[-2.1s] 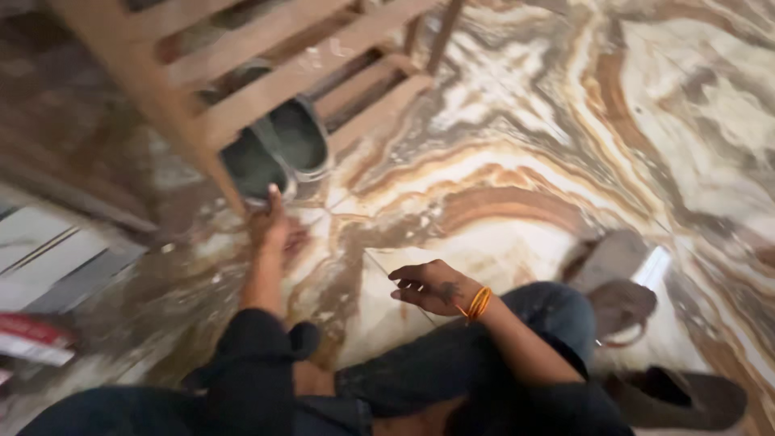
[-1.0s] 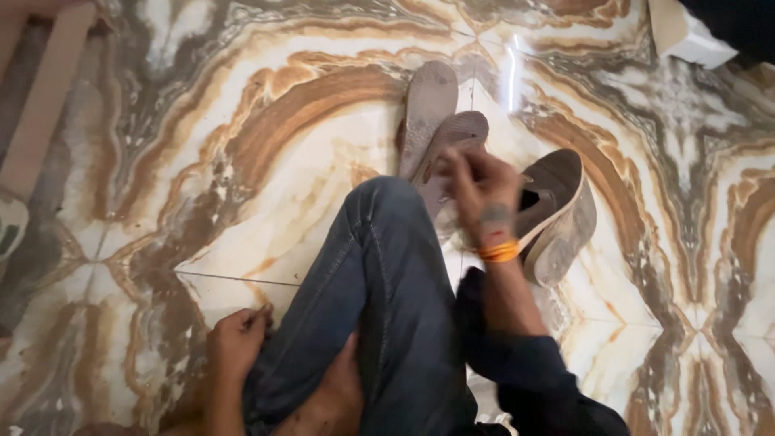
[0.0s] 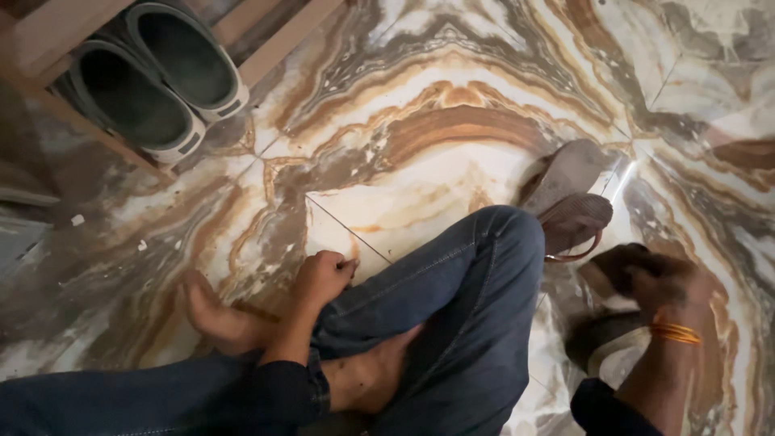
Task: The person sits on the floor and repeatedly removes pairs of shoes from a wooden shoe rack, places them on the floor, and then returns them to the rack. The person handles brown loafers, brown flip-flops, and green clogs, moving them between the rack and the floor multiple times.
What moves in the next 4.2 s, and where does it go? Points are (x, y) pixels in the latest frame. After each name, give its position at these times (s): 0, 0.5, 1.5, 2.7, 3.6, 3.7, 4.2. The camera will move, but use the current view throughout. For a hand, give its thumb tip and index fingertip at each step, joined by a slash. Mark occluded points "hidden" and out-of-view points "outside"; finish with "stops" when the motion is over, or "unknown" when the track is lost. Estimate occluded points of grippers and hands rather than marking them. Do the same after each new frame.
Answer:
brown loafer: (630, 272) (430, 110) (326, 169) (367, 162) (367, 162) (367, 162) (380, 153)
brown loafer: (609, 343) (609, 343) (609, 354) (655, 381) (284, 187) (280, 188) (296, 181)
left hand: (357, 261)/(347, 271) (338, 239)/(334, 245) (358, 234)/(332, 201) (343, 236)/(328, 207) (264, 233)/(260, 235) (278, 235)/(263, 233) (321, 240)/(278, 236)
right hand: (630, 268)/(636, 256) (448, 192)/(443, 174) (599, 294)/(606, 294) (646, 371)/(661, 377) (301, 252)/(305, 243) (297, 260)/(304, 250) (408, 180)/(434, 174)

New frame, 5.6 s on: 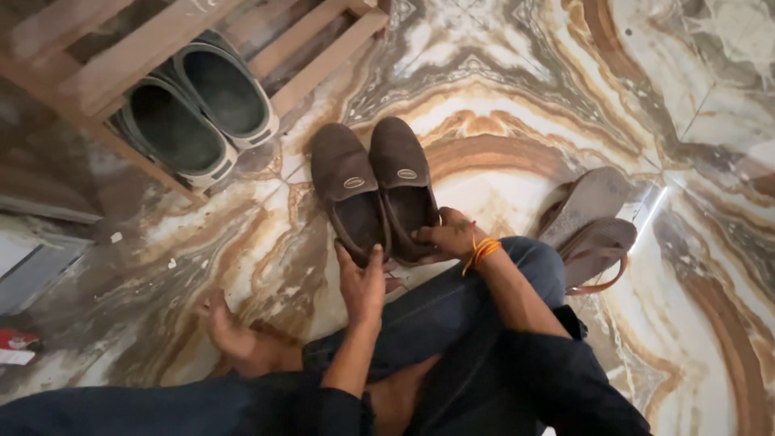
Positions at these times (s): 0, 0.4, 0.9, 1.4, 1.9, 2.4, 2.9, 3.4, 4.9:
brown loafer: (403, 188) (402, 183) (395, 189) (390, 180) (390, 182) (398, 183) (390, 182) (395, 178) (399, 112)
brown loafer: (349, 194) (345, 189) (341, 194) (341, 195) (338, 203) (342, 203) (339, 196) (346, 198) (344, 128)
left hand: (377, 245)/(338, 230) (377, 248)/(335, 231) (372, 254)/(334, 234) (343, 256)/(338, 248) (342, 276)/(353, 275) (367, 262)/(330, 237) (386, 246)/(336, 237) (380, 259)/(340, 238) (374, 204)/(356, 169)
right hand: (414, 235)/(417, 235) (411, 249)/(411, 231) (410, 237)/(409, 230) (378, 239)/(426, 205) (385, 242)/(402, 241) (423, 208)/(460, 211) (430, 233)/(433, 215) (430, 231)/(436, 214) (433, 184)/(431, 157)

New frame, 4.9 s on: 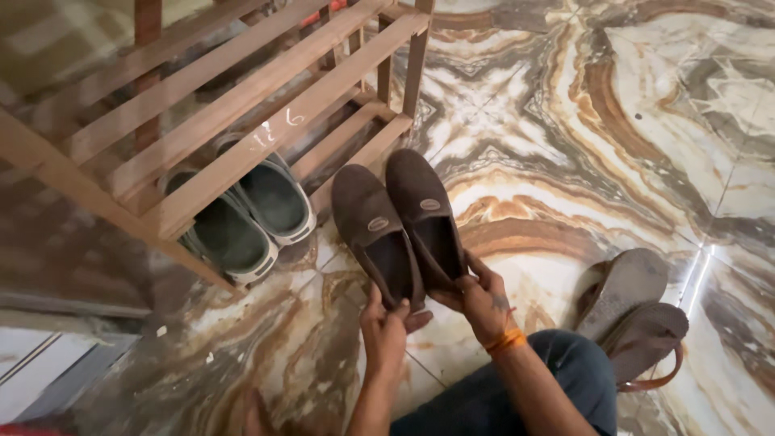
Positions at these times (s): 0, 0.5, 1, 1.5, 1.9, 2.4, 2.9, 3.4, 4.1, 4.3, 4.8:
brown loafer: (425, 216) (366, 137) (354, 131) stops
brown loafer: (375, 233) (330, 167) (314, 151) stops
brown flip-flop: (624, 288) (624, 288) (624, 288) (624, 288) (624, 288) (624, 288) (624, 288) (624, 288) (577, 285) (517, 273) (397, 296)
brown flip-flop: (644, 342) (644, 342) (644, 342) (644, 342) (644, 342) (644, 342) (628, 333) (647, 337) (627, 335) (564, 285) (454, 277)
left hand: (406, 301)/(388, 268) (357, 202)/(334, 188) (340, 165)/(324, 169) (370, 316)/(375, 312) (369, 332)/(378, 335) (384, 352)/(380, 343) (377, 358)/(376, 348) (356, 383)/(350, 374) (349, 394)/(345, 381) (345, 392)/(341, 383) (345, 387)/(340, 382)
right hand: (461, 279)/(457, 251) (404, 160)/(398, 154) (380, 171)/(403, 142) (372, 311)/(369, 294) (375, 320)/(367, 301) (574, 273)/(578, 267) (630, 341)/(662, 324) (667, 338)/(677, 323) (632, 280)/(629, 266) (559, 251)/(559, 240) (448, 249)/(438, 242)

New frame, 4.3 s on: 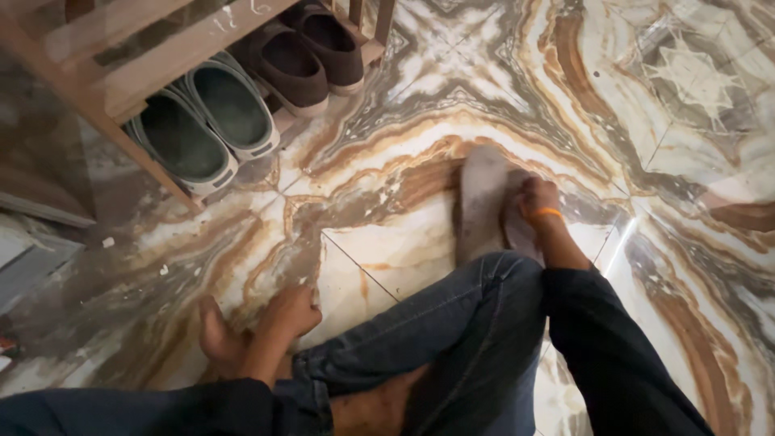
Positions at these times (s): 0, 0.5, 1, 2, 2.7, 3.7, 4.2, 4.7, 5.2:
brown flip-flop: (482, 206) (371, 216) (371, 216) (300, 233) (398, 202) (422, 194) (420, 197) (393, 226) (384, 232)
brown flip-flop: (521, 220) (424, 205) (435, 213) (389, 236) (319, 288) (350, 255) (338, 250) stops
left hand: (314, 307)/(309, 300) (314, 302)/(308, 299) (337, 250)/(337, 244) (300, 235)/(292, 230) (415, 193)/(401, 189) (335, 262)/(320, 227) (336, 275)/(306, 250) (325, 270)/(311, 258) (326, 268)/(310, 256)
right hand: (519, 195)/(520, 184) (419, 184)/(411, 177) (448, 206)/(450, 189) (392, 221)/(396, 215) (480, 153)/(477, 145) (413, 212)/(411, 206) (406, 220)/(407, 213) (377, 233)/(372, 228) (366, 242)/(362, 237)

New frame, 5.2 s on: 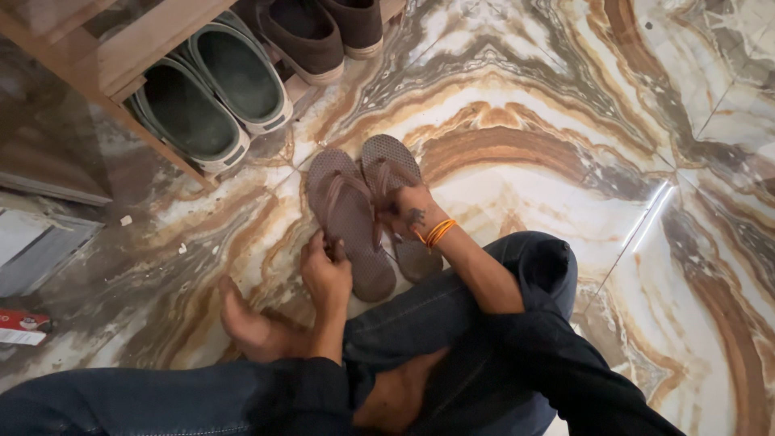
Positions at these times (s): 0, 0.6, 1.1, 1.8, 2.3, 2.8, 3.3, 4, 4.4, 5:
brown flip-flop: (401, 206) (399, 208) (401, 207) (400, 208) (400, 206) (401, 204) (397, 205) (400, 205) (396, 206) (388, 135)
brown flip-flop: (349, 224) (347, 225) (352, 224) (343, 218) (344, 219) (344, 218) (346, 220) (349, 219) (344, 220) (309, 157)
left hand: (339, 242)/(322, 229) (334, 247)/(322, 233) (334, 249)/(322, 228) (322, 248)/(317, 226) (326, 248)/(318, 228) (325, 246)/(317, 227) (328, 247)/(319, 227) (340, 238)/(331, 238) (331, 239)/(322, 236) (292, 203)/(280, 187)
right hand: (381, 215)/(377, 210) (387, 208)/(380, 200) (387, 208)/(378, 198) (396, 213)/(392, 197) (396, 207)/(392, 196) (394, 211)/(393, 197) (394, 207)/(387, 200) (428, 221)/(434, 210) (426, 224)/(430, 216) (428, 162)/(425, 160)

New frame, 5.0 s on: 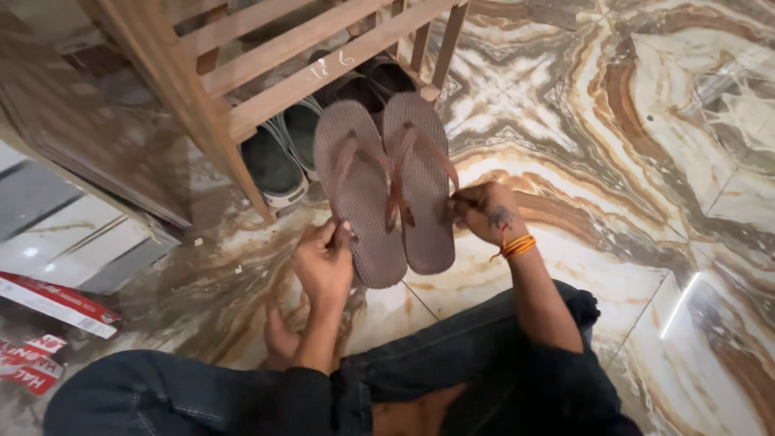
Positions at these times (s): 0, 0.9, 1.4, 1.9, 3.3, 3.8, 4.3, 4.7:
brown flip-flop: (419, 182) (309, 58) (289, 42) (273, 28) (296, 60) stops
brown flip-flop: (360, 194) (258, 86) (244, 69) (222, 54) (241, 79) stops
left hand: (344, 227)/(336, 216) (243, 118)/(231, 111) (306, 117)/(243, 94) (292, 86)/(216, 63) (388, 312)/(392, 313) stops
right hand: (451, 203)/(448, 203) (339, 44)/(328, 33) (343, 48)/(318, 19) (319, 34)/(305, 14) (392, 307)/(402, 306) stops

